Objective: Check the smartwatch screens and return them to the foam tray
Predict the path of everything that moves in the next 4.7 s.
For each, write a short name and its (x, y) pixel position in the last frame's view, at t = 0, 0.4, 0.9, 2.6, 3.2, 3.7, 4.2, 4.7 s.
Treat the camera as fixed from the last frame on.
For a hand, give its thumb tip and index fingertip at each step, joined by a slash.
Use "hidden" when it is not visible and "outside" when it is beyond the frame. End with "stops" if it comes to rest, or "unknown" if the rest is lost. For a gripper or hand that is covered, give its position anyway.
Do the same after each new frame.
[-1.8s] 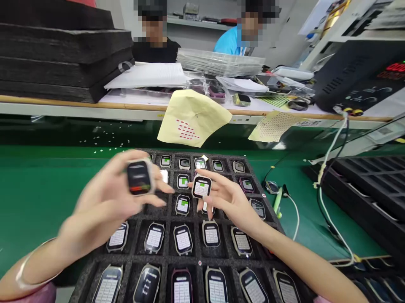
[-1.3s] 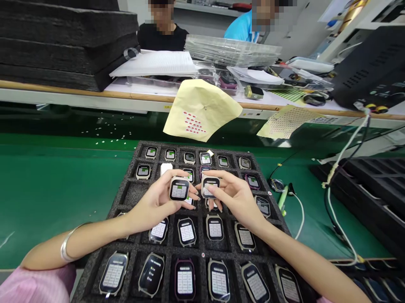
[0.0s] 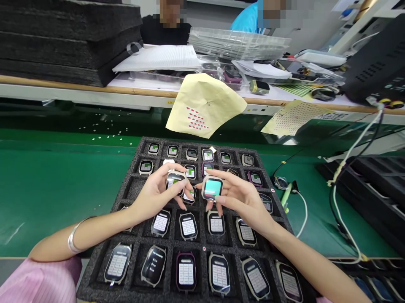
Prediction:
silver smartwatch: (176, 181) (179, 182) (138, 181) (143, 171) (141, 175) stops
silver smartwatch: (212, 188) (209, 184) (160, 186) (164, 178) stops
silver smartwatch: (125, 210) (125, 210) (125, 210) (125, 210) (130, 198) (134, 189) (139, 178) (145, 164)
silver smartwatch: (161, 221) (161, 221) (161, 221) (161, 221) (162, 200) (156, 212) (164, 205) (161, 197)
left hand: (187, 182)/(187, 172) (189, 200)/(189, 167) (141, 191)/(143, 171) (144, 179)/(148, 159) (128, 204)/(127, 201) unknown
right hand: (214, 195)/(207, 170) (205, 199)/(202, 166) (159, 195)/(154, 177) unknown

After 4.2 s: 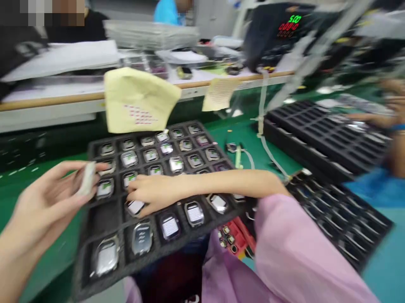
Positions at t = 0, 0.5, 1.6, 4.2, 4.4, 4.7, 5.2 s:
silver smartwatch: (110, 186) (112, 168) (125, 176) hidden (89, 169) (132, 174) (134, 175)
silver smartwatch: (135, 205) (132, 198) (151, 172) (179, 130) (163, 151) (158, 161) (160, 164)
right hand: (140, 212)/(131, 203) (135, 208)/(124, 194) (149, 167)/(143, 164) (181, 137)/(178, 114) (163, 159)/(156, 139) (161, 167)/(152, 150) (160, 170)/(152, 154)

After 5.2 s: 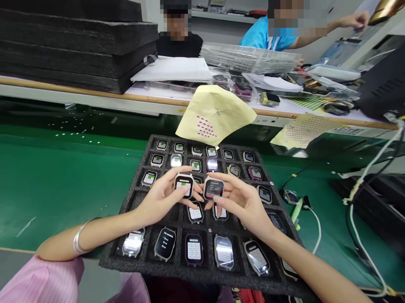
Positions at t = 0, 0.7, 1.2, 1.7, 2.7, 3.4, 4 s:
silver smartwatch: (184, 186) (183, 185) (182, 182) (167, 193) (145, 203) stops
silver smartwatch: (214, 189) (219, 191) (212, 190) (194, 191) hidden hidden (169, 212)
silver smartwatch: (195, 212) (195, 212) (195, 212) (195, 212) (195, 212) (199, 217) (200, 190)
silver smartwatch: (220, 211) (220, 211) (220, 211) (220, 211) (219, 211) (217, 206) (233, 185)
left hand: (191, 186)/(195, 168) (193, 194)/(194, 170) (193, 195)/(192, 164) (178, 206)/(175, 169) (180, 215)/(177, 209) (193, 221)/(194, 211) (202, 207)/(207, 185)
right hand: (213, 196)/(209, 175) (219, 186)/(212, 176) (212, 199)/(208, 173) (191, 204)/(189, 177) (223, 221)/(217, 204) (219, 213)/(214, 198) (239, 192)/(227, 172)

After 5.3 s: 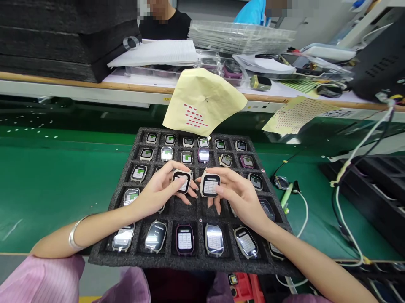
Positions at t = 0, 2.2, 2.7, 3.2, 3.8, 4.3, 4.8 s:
silver smartwatch: (181, 181) hidden hidden (162, 141) (199, 174) (194, 173) (194, 172)
silver smartwatch: (210, 185) hidden hidden (220, 166) (222, 170) stops

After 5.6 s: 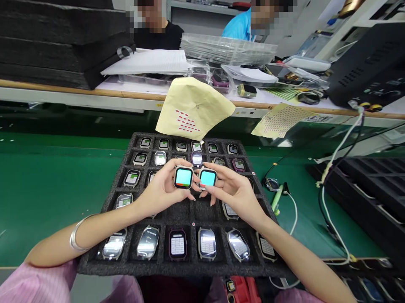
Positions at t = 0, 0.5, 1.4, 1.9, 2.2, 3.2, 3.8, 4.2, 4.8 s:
silver smartwatch: (184, 177) (183, 180) (180, 210) stops
silver smartwatch: (208, 178) (201, 192) hidden hidden hidden (205, 212) stops
silver smartwatch: (230, 210) (230, 210) (230, 210) (237, 215) (237, 213) (200, 184) (196, 182) stops
purple smartwatch: hidden hidden (245, 212) (248, 210) (248, 196) (215, 176) (222, 185) stops
left hand: (197, 191)/(193, 169) (195, 199)/(191, 170) (219, 221)/(207, 216) (231, 220)/(226, 206) (235, 221)/(234, 206) (195, 192)/(209, 174) (203, 178)/(207, 172) (198, 190)/(205, 168) (198, 191)/(203, 168)
right hand: (208, 187)/(204, 164) (200, 204)/(194, 178) (268, 223)/(255, 207) (263, 223)/(255, 203) (270, 217)/(261, 188) (229, 181)/(222, 160) (232, 177)/(221, 169) (231, 182)/(223, 170) (231, 186)/(225, 173)

